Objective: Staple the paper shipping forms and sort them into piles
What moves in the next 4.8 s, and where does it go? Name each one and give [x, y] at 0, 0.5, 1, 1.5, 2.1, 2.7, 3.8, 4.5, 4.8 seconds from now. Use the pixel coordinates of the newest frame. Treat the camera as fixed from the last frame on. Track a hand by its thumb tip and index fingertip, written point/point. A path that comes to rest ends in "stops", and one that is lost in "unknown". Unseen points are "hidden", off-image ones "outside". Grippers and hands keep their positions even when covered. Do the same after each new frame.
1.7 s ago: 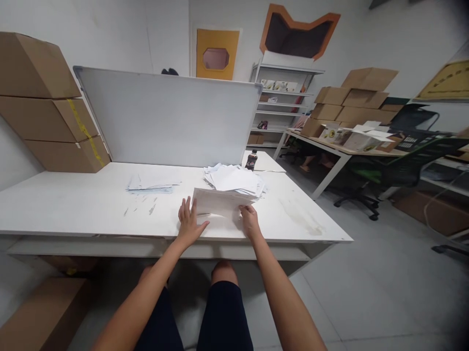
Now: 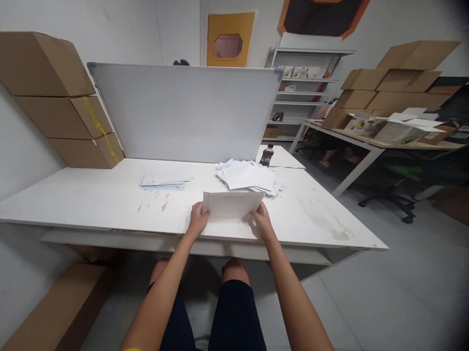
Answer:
white paper shipping form set: [232, 205] [231, 202] [246, 209] [249, 210] [248, 217] [245, 218] [251, 176] stops
cream stapler: hidden hidden [213, 208] [213, 209] [214, 210] [214, 210] [213, 218] [210, 207] [208, 205]
left hand: [207, 211]/[208, 204] [206, 211]/[209, 205] [211, 213]/[214, 205] [211, 212]/[214, 205] [219, 217]/[221, 202] [219, 216]/[225, 210] [223, 226]/[227, 222] [213, 207]/[215, 207] [199, 193]/[200, 192]
right hand: [251, 213]/[252, 203] [251, 213]/[249, 204] [268, 220]/[263, 212] [272, 221]/[268, 216] [273, 223]/[265, 218] [269, 219]/[261, 214] [255, 208]/[267, 203] stops

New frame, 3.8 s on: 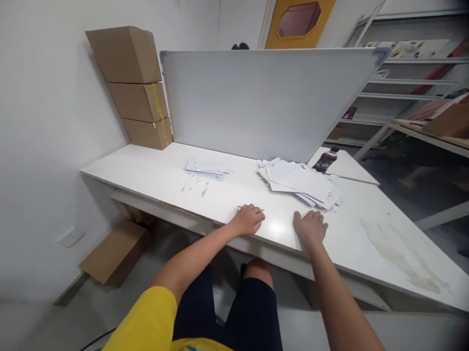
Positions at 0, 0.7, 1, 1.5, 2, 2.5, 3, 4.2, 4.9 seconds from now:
cream stapler: [250, 211] [248, 199] stops
white paper shipping form set: hidden hidden [212, 162] [215, 164] [228, 166] [229, 165] [228, 164] [230, 162] [228, 158]
left hand: [260, 221]/[264, 218] [251, 200]/[252, 200] [238, 183]/[239, 182] [211, 171]/[209, 169] [217, 175]/[218, 171] [218, 176]/[215, 166] [218, 175]/[217, 174] [225, 173]/[217, 170] [218, 168]/[217, 164]

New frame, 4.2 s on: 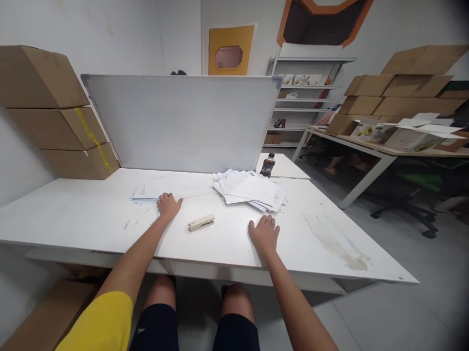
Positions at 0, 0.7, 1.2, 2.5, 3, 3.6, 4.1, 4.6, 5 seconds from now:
white paper shipping form set: [182, 187] [181, 183] [171, 181] [185, 304] [193, 332] [200, 304] [248, 230] [248, 229] [244, 235]
left hand: [181, 198]/[173, 196] [174, 194]/[172, 190] [156, 197]/[155, 193] [160, 312]/[149, 291] [171, 323]/[172, 303] [175, 297]/[176, 284] [207, 224]/[210, 214] [203, 223]/[212, 217] [205, 223]/[213, 218]

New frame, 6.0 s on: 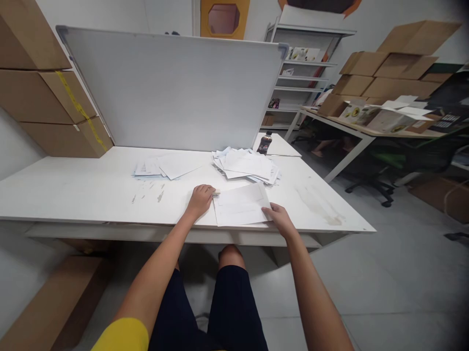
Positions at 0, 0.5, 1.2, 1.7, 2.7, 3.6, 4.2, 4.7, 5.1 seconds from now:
white paper shipping form set: [242, 206] [242, 206] [242, 206] [242, 204] [241, 205] [241, 204] [240, 206] [253, 163] [248, 165]
right hand: [262, 208]/[260, 208] [263, 207]/[260, 207] [263, 207]/[260, 208] [263, 207]/[262, 209] [262, 208]/[259, 207] [262, 208]/[259, 209] [261, 207]/[259, 209] [272, 171]/[271, 170] [198, 164]/[196, 162]

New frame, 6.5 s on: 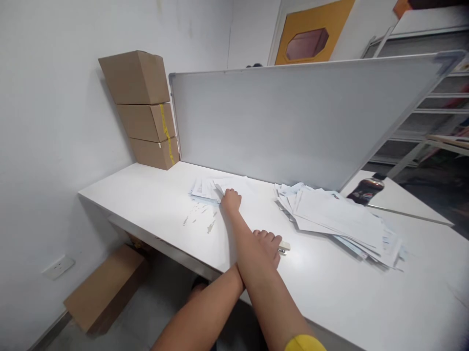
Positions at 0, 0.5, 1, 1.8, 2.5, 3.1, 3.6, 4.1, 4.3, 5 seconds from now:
cream stapler: [274, 245] [272, 244] [274, 242] [277, 239] [273, 233] [270, 229] [274, 235] [276, 237] [273, 234] [268, 229]
white paper shipping form set: [229, 188] [223, 190] [281, 240] [289, 340] [309, 260] [321, 262] [324, 260] [325, 258] [326, 260] [315, 262]
left hand: [277, 253]/[278, 245] [278, 252]/[281, 238] [274, 253]/[273, 257] [264, 306]/[263, 297] [270, 238]/[268, 229] [284, 237]/[285, 229] [290, 253]/[294, 240] [287, 252]/[294, 245] [285, 243]/[290, 238] [280, 235]/[283, 229]
right hand: [227, 197]/[225, 195] [231, 197]/[228, 197] [337, 267]/[338, 256] outside [372, 309]/[356, 290] [380, 305]/[363, 277] [389, 296]/[381, 283] [384, 294]/[380, 281] [384, 295]/[381, 284] [383, 291]/[372, 279]

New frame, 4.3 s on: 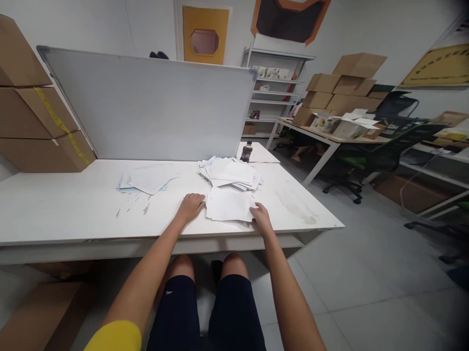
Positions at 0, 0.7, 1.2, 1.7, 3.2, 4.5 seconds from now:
white paper shipping form set: [230, 205] [226, 209] [224, 211] [224, 211] [223, 213] [231, 206]
left hand: [203, 203]/[207, 199] [200, 199]/[202, 195] [199, 207]/[205, 194] [199, 208]/[205, 194] [198, 212]/[206, 195] [205, 204]/[203, 199]
right hand: [249, 208]/[250, 204] [249, 206]/[247, 203] [247, 206]/[245, 204] [246, 207]/[245, 204] [245, 204]/[242, 202] [258, 207]/[260, 197]

